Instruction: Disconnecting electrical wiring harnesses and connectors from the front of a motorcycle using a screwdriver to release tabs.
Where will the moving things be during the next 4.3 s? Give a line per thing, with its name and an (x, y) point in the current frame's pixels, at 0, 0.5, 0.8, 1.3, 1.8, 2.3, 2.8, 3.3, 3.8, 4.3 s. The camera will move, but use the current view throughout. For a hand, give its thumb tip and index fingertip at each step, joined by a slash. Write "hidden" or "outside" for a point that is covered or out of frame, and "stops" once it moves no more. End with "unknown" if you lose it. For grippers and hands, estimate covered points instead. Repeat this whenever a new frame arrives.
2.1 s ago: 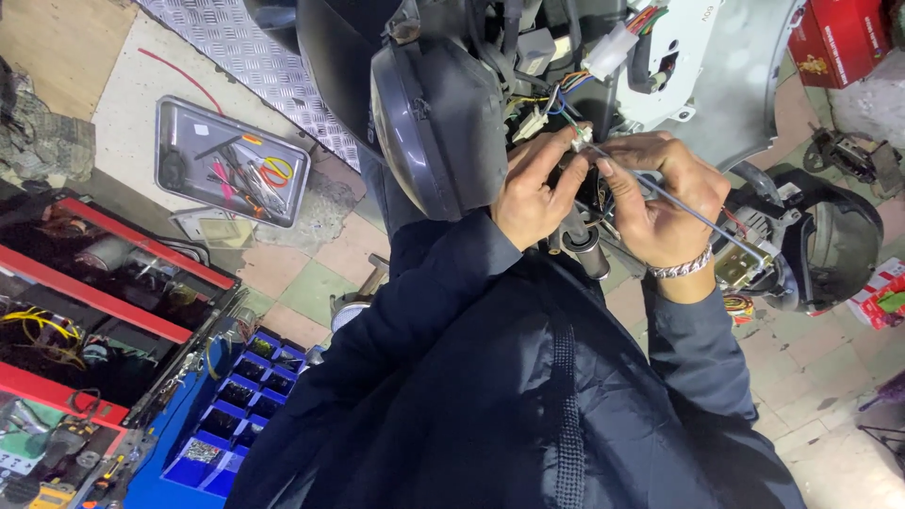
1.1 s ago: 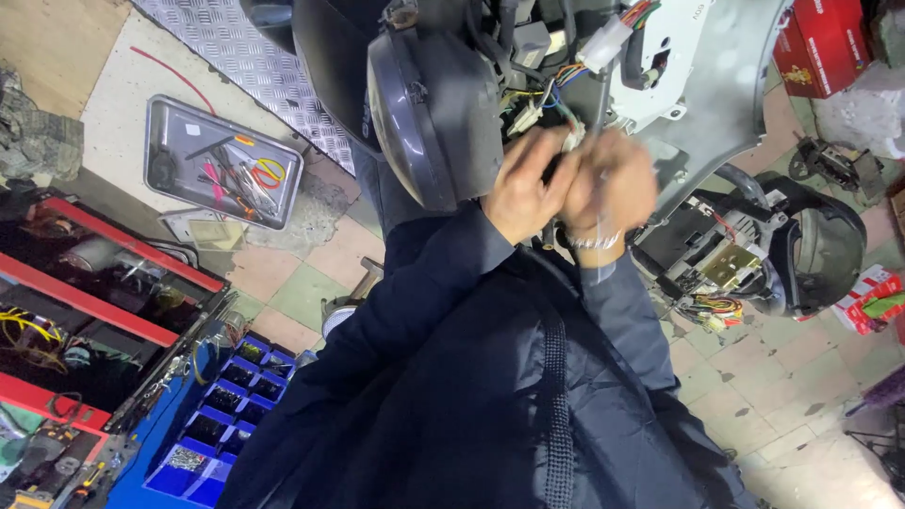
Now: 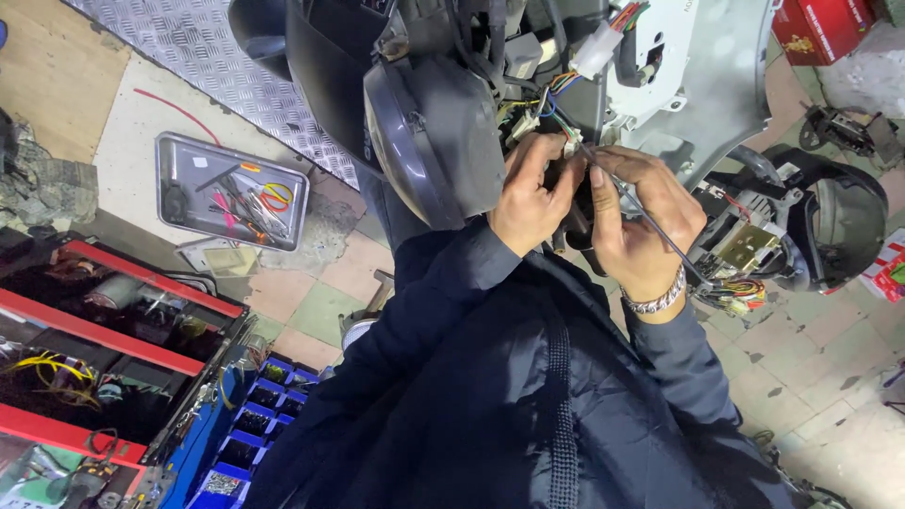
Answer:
thin metal pick with bent end: (648, 219) (615, 204) (683, 203) (644, 174) (624, 109) (602, 137) (731, 130) (740, 100) (726, 86) (730, 71)
white connector with black cable: (571, 143) (572, 147) (573, 139) (574, 140) (567, 147) (556, 154) (561, 142) (569, 131) stops
left hand: (582, 155)/(569, 147) (581, 159)/(572, 145) (583, 153)/(574, 131) (574, 146)/(572, 127) (562, 141)/(576, 155) (547, 143)/(552, 170) (576, 154)/(556, 124) (587, 136)/(562, 112) (584, 140)/(568, 104) (584, 144)/(568, 105)
right hand: (596, 163)/(594, 162) (581, 149)/(582, 140) (633, 157)/(630, 155) (597, 118)/(577, 118) (548, 101)/(562, 138) (550, 102)/(579, 152) (658, 126)/(646, 122) (651, 106)/(653, 103) (629, 103)/(629, 101) (623, 94)/(628, 96)

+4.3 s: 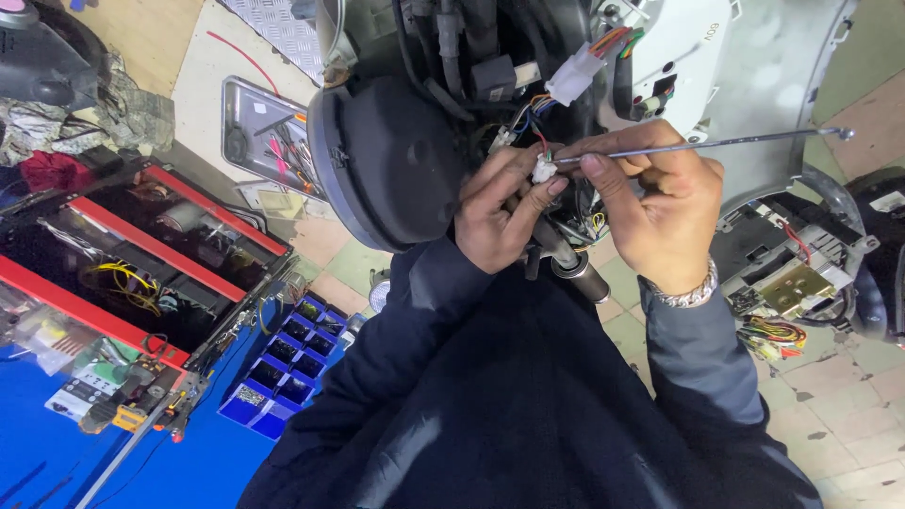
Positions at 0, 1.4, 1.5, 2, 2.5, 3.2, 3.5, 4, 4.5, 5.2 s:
thin metal pick with bent end: (703, 144) (640, 234) (619, 199) (667, 148) (657, 188) (660, 198) (658, 207) (595, 269) (578, 266) (657, 242)
left hand: (556, 183)/(543, 141) (552, 185)/(538, 147) (553, 183)/(538, 147) (554, 190)/(547, 153) (555, 195)/(543, 160) (552, 197)/(541, 159) (551, 195)/(541, 159) (546, 189)/(535, 145) (550, 184)/(535, 141) (564, 186)/(549, 171)
right hand: (584, 148)/(589, 150) (588, 188)/(594, 188) (577, 172)/(590, 172) (568, 161)/(568, 162) (572, 175)/(563, 164) (575, 177)/(574, 175) (575, 177)/(568, 177) (557, 181)/(550, 190) (549, 177)/(546, 184) (597, 197)/(610, 203)

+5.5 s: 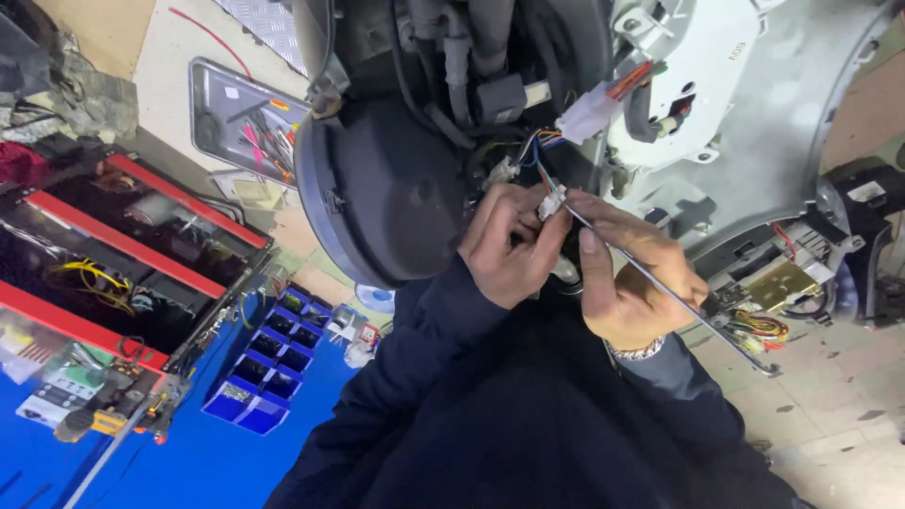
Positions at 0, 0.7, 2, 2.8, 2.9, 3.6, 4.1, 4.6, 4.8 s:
thin metal pick with bent end: (667, 290) (635, 275) (662, 281) (636, 284) (655, 270) (709, 147) (690, 185) (687, 178) (680, 187)
white connector with black cable: (552, 204) (548, 207) (547, 209) (547, 207) (548, 206) (544, 206) (540, 203) (522, 192) (519, 192)
left hand: (563, 206)/(543, 191) (562, 209)/(544, 197) (560, 210)/(538, 219) (558, 208)/(546, 188) (557, 212)/(544, 190) (561, 219)/(552, 200) (550, 220)/(563, 205) (515, 190)/(538, 194) (498, 182)/(525, 191)
right hand: (577, 220)/(589, 228) (570, 214)/(583, 219) (573, 222)/(593, 227) (569, 212)/(586, 220) (576, 201)/(592, 210) (589, 167)/(628, 195) (636, 161)/(606, 173) (527, 175)/(559, 172) (521, 167)/(563, 167)

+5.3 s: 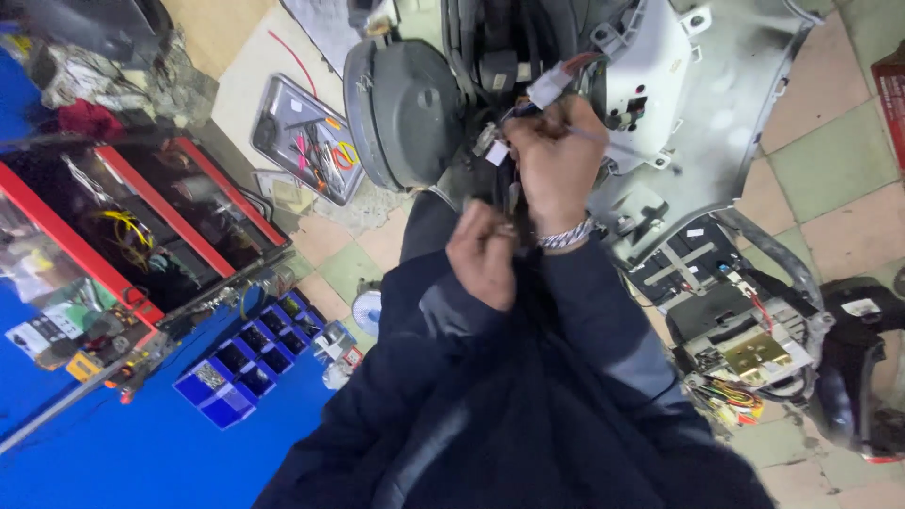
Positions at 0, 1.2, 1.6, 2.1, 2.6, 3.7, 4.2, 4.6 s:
thin metal pick with bent end: hidden (524, 235) (547, 220) (566, 199) (569, 204) hidden (558, 217) (564, 235)
white connector with black cable: (502, 229) (477, 193) (494, 183) (517, 169) hidden (510, 169) (481, 133) (449, 183)
small white wire plug: (496, 153) (497, 158) hidden hidden hidden hidden (516, 159) (545, 177)
left hand: (505, 227)/(506, 241) (477, 195)/(479, 181) (505, 193)/(527, 178) (505, 183)/(510, 146) (511, 191)/(509, 166) (520, 174)/(503, 160) (504, 157)/(499, 138) (447, 162)/(457, 158)
right hand: (516, 124)/(552, 137) (493, 176)/(509, 161) (514, 172)/(521, 160) (521, 171)/(528, 142) (530, 163)/(540, 143) (531, 164)/(518, 153) (526, 165)/(521, 152) (525, 176)/(543, 157)

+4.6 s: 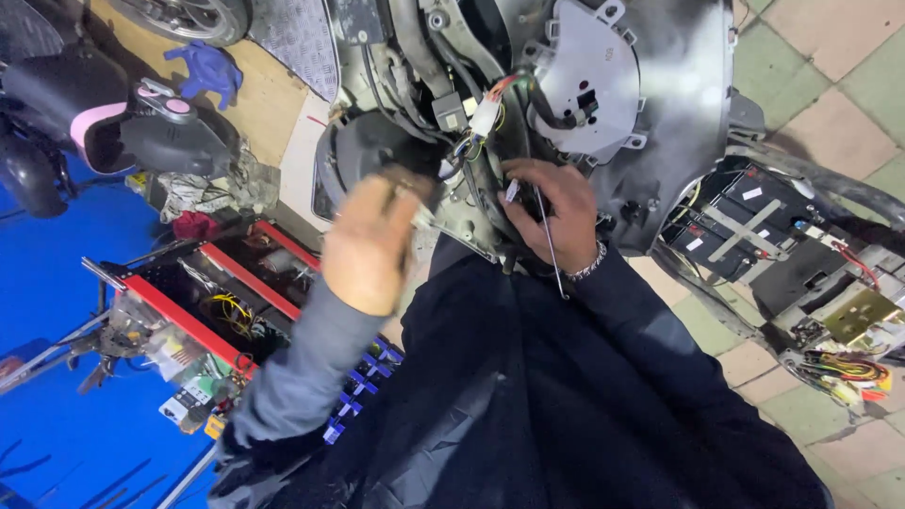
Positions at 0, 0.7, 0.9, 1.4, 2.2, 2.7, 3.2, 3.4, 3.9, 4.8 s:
thin metal pick with bent end: (549, 238) (545, 263) (571, 268) (494, 254) (499, 227) (532, 227) (501, 220) (498, 225) (498, 224) (472, 226)
white connector with black cable: (421, 218) (435, 246) (433, 246) (418, 216) (382, 143) hidden hidden hidden (269, 70) (264, 74)
small white wire plug: (512, 189) (505, 207) (491, 196) stops
left hand: (415, 200)/(423, 195) (444, 255)/(441, 231) (438, 254)/(433, 233) (461, 259)/(462, 235) (405, 120)/(406, 103) (451, 247)/(440, 219) (481, 215)/(464, 202) (405, 184)/(394, 180) (252, 25)/(291, 41) (370, 128)/(374, 124)
right hand: (498, 192)/(508, 171) (505, 212)/(508, 193) (531, 209)/(536, 196) (444, 205)/(445, 175) (473, 182)/(477, 178) (499, 178)/(500, 179) (470, 172)/(484, 166) (476, 170)/(478, 159) (447, 178)/(479, 174) (436, 183)/(453, 167)

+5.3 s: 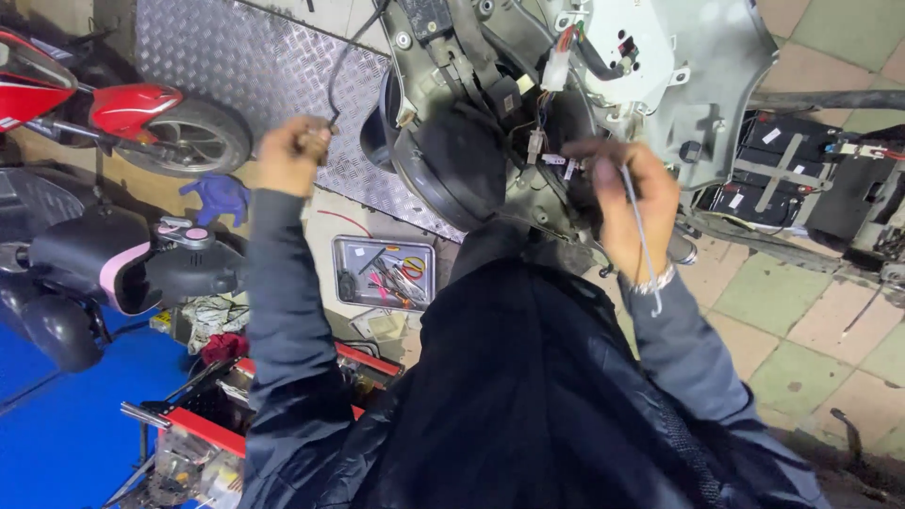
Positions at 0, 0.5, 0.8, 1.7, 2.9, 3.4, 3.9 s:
thin metal pick with bent end: (642, 238) (464, 277) (302, 170) hidden (564, 137) (582, 152) (578, 158)
left hand: (330, 131)/(330, 125) (318, 146)/(308, 130) (258, 178)/(251, 157) (272, 152)/(281, 136) (498, 123)/(502, 87) (481, 116)/(496, 86) (499, 116)/(518, 90)
right hand: (596, 158)/(595, 178) (402, 269)/(387, 261) (271, 220)/(282, 235) (351, 227)/(347, 225) (553, 126)/(568, 91) (573, 123)/(577, 96) (580, 119)/(585, 92)

